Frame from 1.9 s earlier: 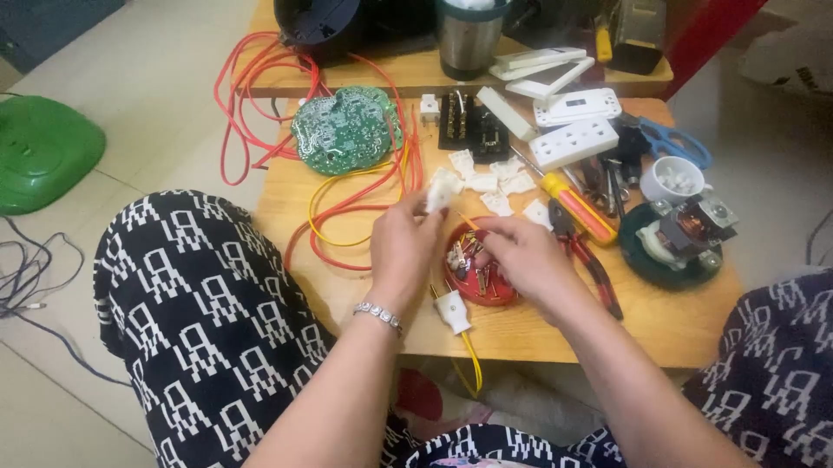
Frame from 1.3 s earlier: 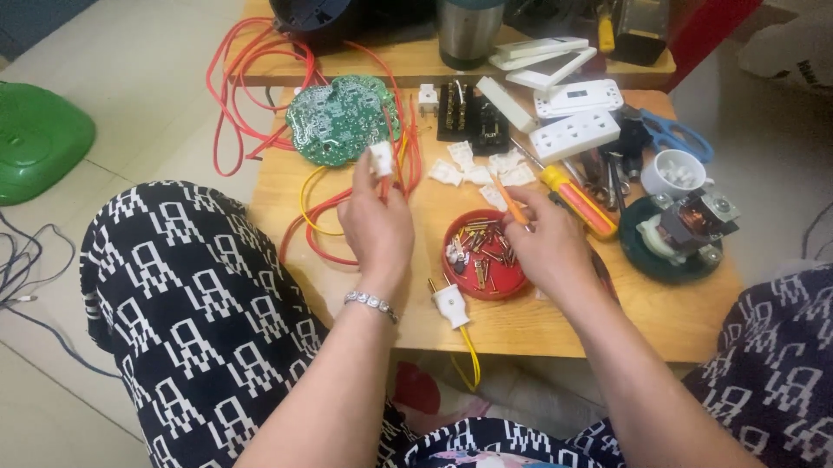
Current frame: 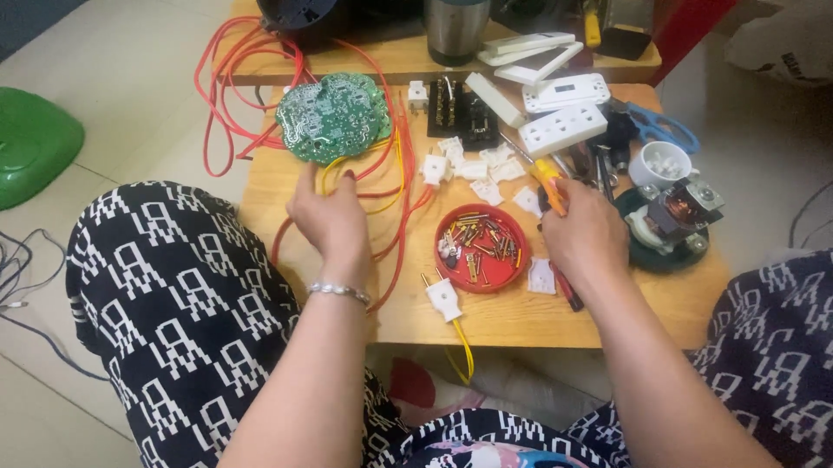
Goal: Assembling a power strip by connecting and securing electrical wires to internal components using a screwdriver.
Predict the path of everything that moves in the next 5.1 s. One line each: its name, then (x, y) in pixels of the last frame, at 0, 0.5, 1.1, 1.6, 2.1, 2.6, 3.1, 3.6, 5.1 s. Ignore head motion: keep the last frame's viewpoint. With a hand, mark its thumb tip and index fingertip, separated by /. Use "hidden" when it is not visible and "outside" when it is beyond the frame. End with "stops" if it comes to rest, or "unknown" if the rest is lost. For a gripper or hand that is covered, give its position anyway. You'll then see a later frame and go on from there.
small orange tester screwdriver: (552, 192) (534, 217) (531, 237) stops
yellow wire with white plug: (341, 175) (385, 155) (516, 197) (521, 190) (494, 192) (507, 187) (511, 194) (517, 198) (501, 186)
left hand: (353, 180)/(317, 164) (356, 146)/(356, 119) (478, 224)/(504, 223) (487, 217)/(502, 199) (493, 217)/(495, 186) (489, 216)/(503, 192) (489, 225)/(505, 197) (494, 228)/(510, 205) (485, 212)/(499, 195)
right hand: (556, 214)/(559, 187) (537, 213)/(541, 197) (544, 157)/(535, 163) (537, 158)/(539, 159) (508, 171)/(514, 171) (554, 152)/(543, 150) (560, 154)/(559, 155) (565, 152)/(565, 151) (544, 161)/(533, 161)

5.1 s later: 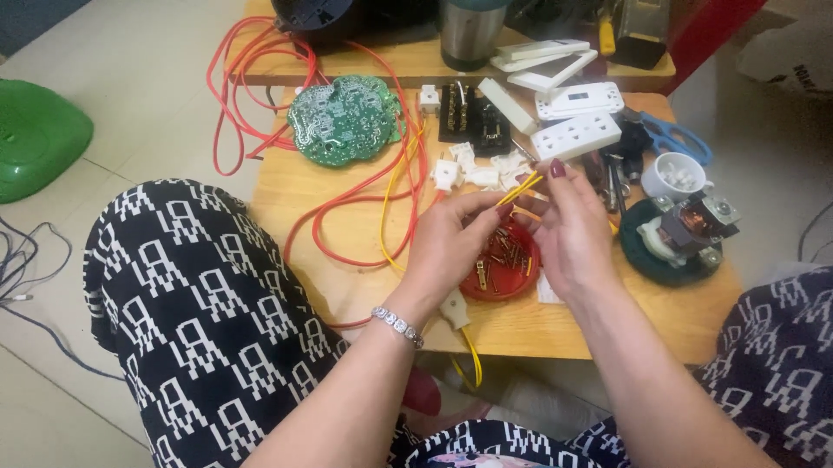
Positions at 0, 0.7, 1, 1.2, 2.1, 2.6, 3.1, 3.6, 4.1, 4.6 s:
small orange tester screwdriver: (543, 245) (543, 245) (543, 245) (543, 245) (543, 245) (543, 245) (543, 245) (541, 234) (540, 225) (543, 240)
yellow wire with white plug: (514, 194) (515, 199) (517, 205) (518, 206) (450, 222) (457, 217) (466, 231) (460, 256) (455, 255) (460, 244)
small brass plug pin: hidden hidden hidden hidden hidden hidden (491, 231) (491, 207) (481, 204) (468, 195)
left hand: (495, 218)/(509, 201) (497, 222)/(511, 205) (500, 227)/(512, 205) (501, 227)/(513, 207) (455, 187)/(451, 181) (460, 198)/(453, 178) (464, 204)/(473, 193) (477, 209)/(483, 213) (472, 208)/(473, 191) (460, 189)/(460, 186)
right hand: (555, 168)/(544, 167) (546, 173)/(539, 174) (547, 174)/(542, 174) (537, 175)/(533, 178) (521, 265)/(507, 255) (488, 259)/(483, 248) (499, 240)/(493, 238) (496, 216)/(492, 208) (551, 249)/(559, 243) (533, 245)/(554, 238)

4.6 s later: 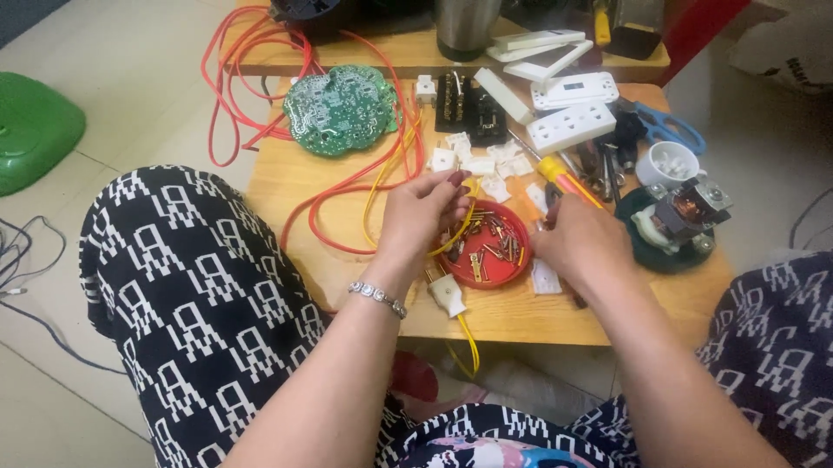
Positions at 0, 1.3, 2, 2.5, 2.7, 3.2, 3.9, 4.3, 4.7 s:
small orange tester screwdriver: (539, 227) (460, 191) (482, 203) (486, 200) (483, 201) (484, 203) (492, 203) (499, 202) (491, 202)
small brass plug pin: (465, 183) (412, 160) (456, 184) stops
left hand: (457, 177)/(456, 174) (404, 152)/(407, 146) (452, 170)/(453, 167) (459, 169)/(459, 167) (456, 176)/(457, 175) stops
right hand: (529, 233)/(550, 227) (513, 220)/(489, 198) (497, 213)/(482, 228) (507, 219)/(484, 218) (506, 228)/(491, 216) (511, 221)/(486, 201) (510, 225)/(500, 214) (511, 227)/(496, 199) (511, 223)/(499, 216)

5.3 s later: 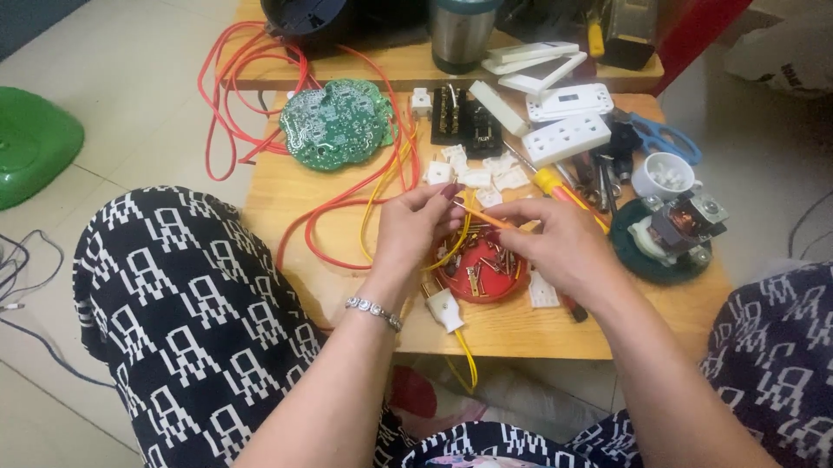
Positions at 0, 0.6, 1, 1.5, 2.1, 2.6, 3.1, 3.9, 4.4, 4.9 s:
small orange tester screwdriver: (488, 217) (484, 216) (526, 193) (521, 201) (527, 183) stops
yellow wire with white plug: (459, 241) (457, 244) (449, 255) (481, 221) (487, 219) (491, 218) stops
small brass plug pin: (454, 200) (459, 200) (475, 205) (494, 218) (501, 211) stops
left hand: (451, 189)/(451, 189) (457, 190)/(458, 189) (464, 199)/(469, 193) (482, 236)/(496, 214) (495, 224)/(492, 197) stops
right hand: (507, 241)/(492, 217) (506, 237)/(499, 228) (516, 213)/(510, 203) (509, 215)/(515, 236) (509, 198)/(512, 220) (516, 199)/(513, 218) (513, 195)/(510, 213) stops

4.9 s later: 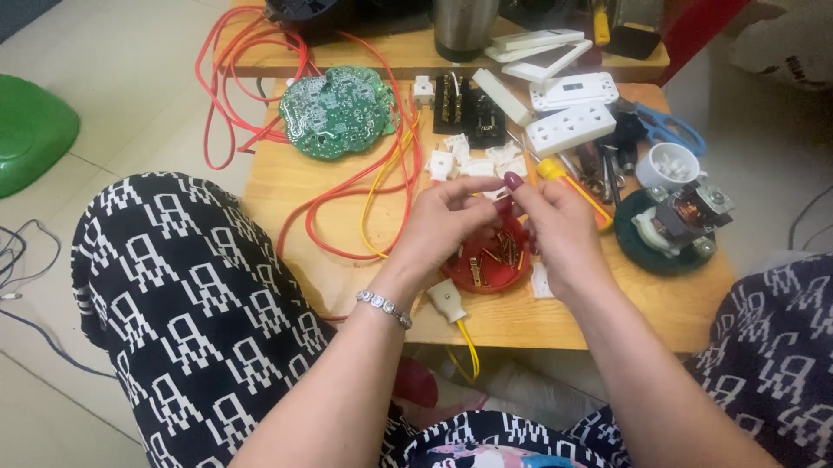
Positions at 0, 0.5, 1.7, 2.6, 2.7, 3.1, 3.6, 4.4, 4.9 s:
small orange tester screwdriver: (531, 175) (532, 178) (560, 183) (559, 195) (558, 196) (561, 192) (559, 197) (550, 199) (548, 195)
yellow wire with white plug: (495, 202) (493, 199) (463, 226) (494, 203) (495, 203) (505, 195) stops
small brass plug pin: (505, 194) (506, 193) (534, 183) (528, 179) (526, 181) (528, 178) (533, 178) (520, 186) (515, 188)
left hand: (495, 212)/(498, 185) (492, 206)/(494, 180) (447, 194)/(456, 188) (479, 224)/(491, 201) (477, 228)/(495, 204) (494, 212)/(507, 196) (493, 208)/(507, 189) (492, 208)/(505, 187) (490, 213)/(502, 195)
right hand: (512, 181)/(513, 208) (510, 187)/(513, 192) (539, 177)/(539, 191) (545, 170)/(540, 173) (542, 171)/(537, 174) (544, 166)/(537, 170) (548, 169)/(541, 174) (534, 177)/(525, 179) (532, 180)/(523, 182)

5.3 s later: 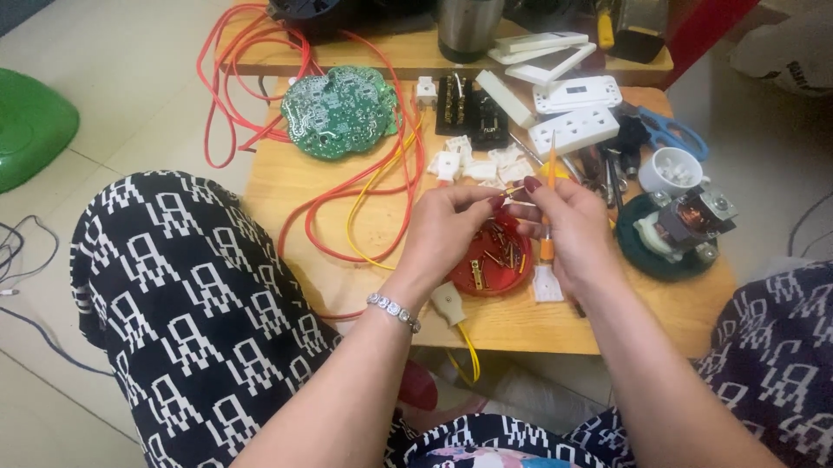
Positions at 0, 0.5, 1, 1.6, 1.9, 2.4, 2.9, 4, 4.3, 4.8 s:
small orange tester screwdriver: (549, 195) (547, 177) (547, 177) (546, 179) (546, 177) (536, 184) (530, 180) (486, 205) stops
yellow wire with white plug: (501, 196) (498, 202) (498, 201) (500, 202) (501, 201) (355, 221) (353, 217) (432, 235) stops
small brass plug pin: (515, 190) (513, 193) (511, 194) (513, 194) (512, 194) (501, 198) (499, 198) (454, 165) stops
left hand: (490, 212)/(503, 195) (484, 207)/(499, 194) (485, 206)/(500, 194) (485, 209)/(502, 193) (484, 211)/(501, 196) (488, 211)/(495, 202) (490, 209)/(488, 202) (447, 180)/(446, 180) (450, 179)/(451, 183) (450, 179)/(454, 185)
right hand: (534, 184)/(523, 187) (527, 184)/(521, 190) (525, 184)/(518, 194) (530, 191)/(524, 194) (529, 190)/(521, 191) (516, 196)/(510, 192) (514, 198)/(508, 190) (508, 234)/(492, 207) stops

